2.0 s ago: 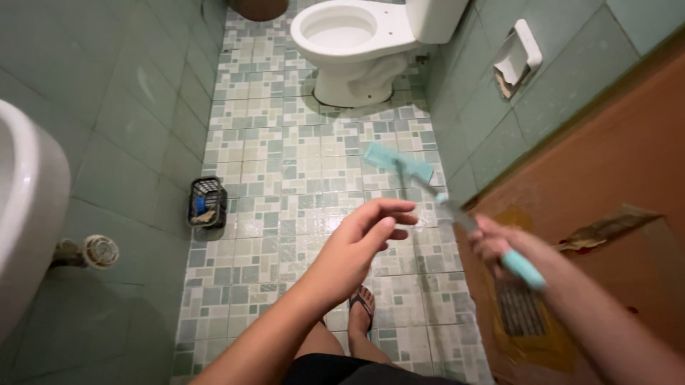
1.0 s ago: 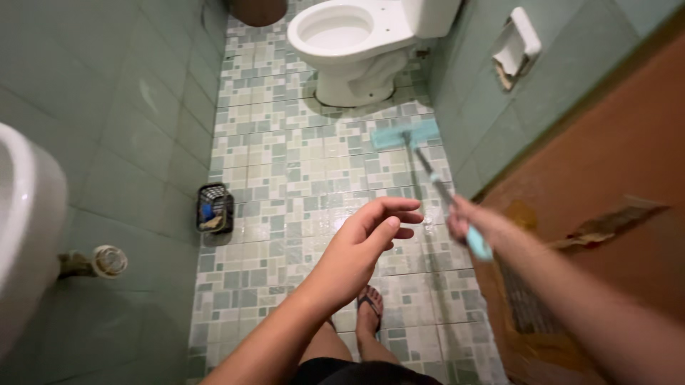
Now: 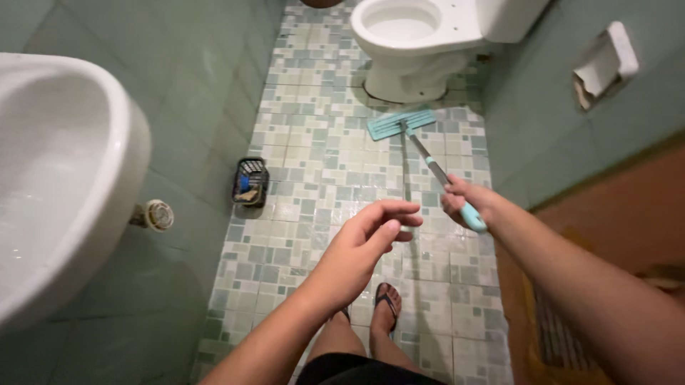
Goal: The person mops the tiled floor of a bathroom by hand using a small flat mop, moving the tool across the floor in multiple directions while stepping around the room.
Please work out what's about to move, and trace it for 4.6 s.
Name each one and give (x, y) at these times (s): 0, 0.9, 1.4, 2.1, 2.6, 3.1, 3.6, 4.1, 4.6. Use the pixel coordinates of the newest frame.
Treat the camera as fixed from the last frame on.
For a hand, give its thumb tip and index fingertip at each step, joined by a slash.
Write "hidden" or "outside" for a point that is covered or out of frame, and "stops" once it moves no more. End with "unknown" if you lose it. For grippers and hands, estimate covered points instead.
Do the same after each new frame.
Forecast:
teal flat mop with grey pole: (425, 154) (316, 146) (316, 248) (341, 208) (393, 158) (410, 241) (424, 173) (457, 214) (461, 191)
left hand: (396, 226)/(416, 210) (275, 227)/(295, 209) (245, 244)/(270, 228) (263, 240)/(287, 221) (355, 241)/(376, 223) (377, 236)/(395, 218) (402, 232)/(424, 215) (419, 245)/(439, 229) (425, 251)/(442, 230)
right hand: (445, 186)/(444, 176) (337, 164)/(340, 168) (361, 268)/(359, 278) (371, 235)/(369, 246) (415, 184)/(416, 189) (443, 262)/(444, 275) (440, 209)/(441, 198) (496, 240)/(495, 250) (480, 225)/(479, 235)

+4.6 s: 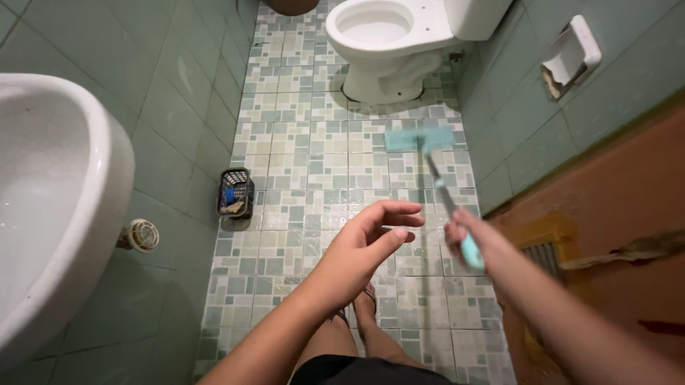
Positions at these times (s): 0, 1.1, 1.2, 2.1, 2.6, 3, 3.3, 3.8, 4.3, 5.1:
teal flat mop with grey pole: (437, 178) (471, 236) (468, 223) (470, 194) (447, 211) (438, 155) (413, 167) (404, 178) (365, 209) (264, 199)
left hand: (404, 232)/(419, 211) (410, 204)/(426, 179) (409, 206)/(426, 181) (412, 204)/(425, 176) (400, 200)/(412, 172) (409, 205)/(423, 179) (391, 210)/(405, 182) (372, 218)/(387, 190) (317, 226)/(331, 198) (219, 247)/(235, 215)
right hand: (457, 208)/(457, 218) (550, 234)/(553, 242) (540, 226)/(548, 235) (510, 188)/(499, 199) (487, 236)/(472, 247) (473, 168)/(466, 175) (436, 195)/(424, 206) (453, 189)/(441, 197) (403, 221)/(389, 233) (317, 226)/(312, 236)

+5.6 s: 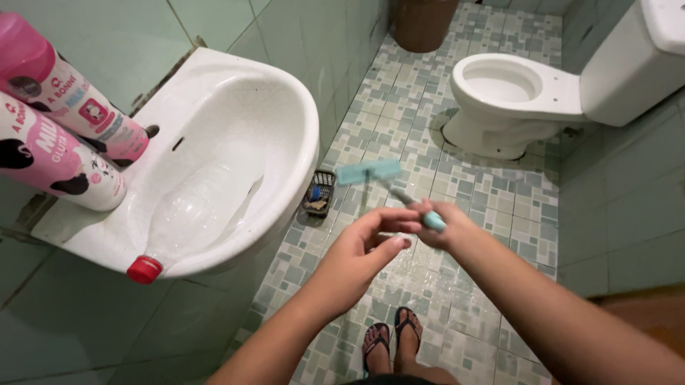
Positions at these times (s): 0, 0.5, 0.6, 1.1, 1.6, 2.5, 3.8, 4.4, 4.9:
teal flat mop with grey pole: (390, 187) (461, 249) (482, 251) (560, 281) (597, 247) (588, 230) outside (638, 301) (660, 294)
left hand: (401, 242)/(414, 220) (454, 250)/(468, 225) (480, 253)/(495, 230) (660, 283)/(675, 259) (679, 317)/outside outside outside outside outside
right hand: (421, 196)/(422, 202) (516, 273)/(514, 272) (542, 274)/(536, 276) (589, 292)/(579, 293) (648, 271)/(657, 280) (619, 261)/(605, 263) outside (665, 318)/(644, 321) outside

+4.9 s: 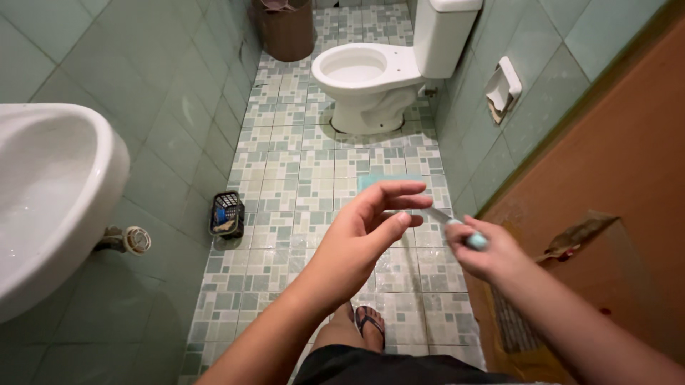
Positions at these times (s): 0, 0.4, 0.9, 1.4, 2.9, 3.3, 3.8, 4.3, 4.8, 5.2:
teal flat mop with grey pole: (436, 214) (438, 232) (432, 188) (420, 228) (393, 171) (393, 231) (400, 185) (398, 204) (406, 187) (426, 211)
left hand: (407, 218)/(422, 188) (394, 218)/(409, 187) (397, 216)/(411, 185) (367, 209)/(380, 181) (318, 208)/(326, 177) (324, 209)/(334, 178) (329, 214)/(341, 183) (338, 217)/(349, 188) (342, 206)/(353, 179) (352, 201)/(362, 175)
right hand: (467, 216)/(457, 223) (492, 233)/(480, 239) (466, 201)/(459, 208) (496, 231)/(479, 234) (420, 189)/(414, 194) (448, 216)/(436, 225) (434, 203)/(428, 211) (435, 189)/(419, 197) (435, 214)/(431, 217) (485, 206)/(477, 209)

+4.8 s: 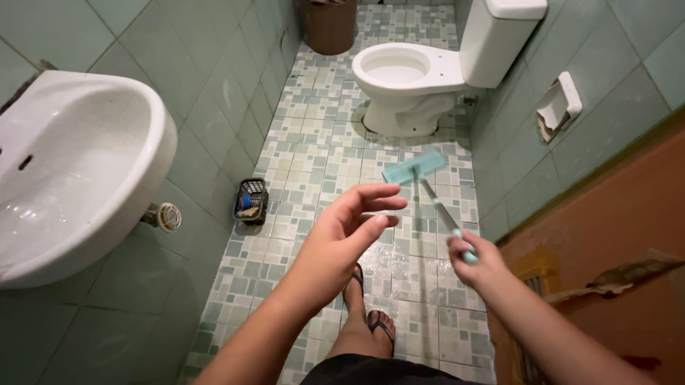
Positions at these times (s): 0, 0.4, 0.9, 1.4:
teal flat mop with grey pole: (435, 199) (457, 228) (466, 189) (459, 210)
left hand: (384, 222)/(396, 194) (395, 218)/(406, 190) (440, 217)/(456, 189) (425, 235)/(441, 209)
right hand: (463, 230)/(457, 233) (522, 230)/(514, 233) (490, 216)/(489, 220) (491, 225)/(488, 230)

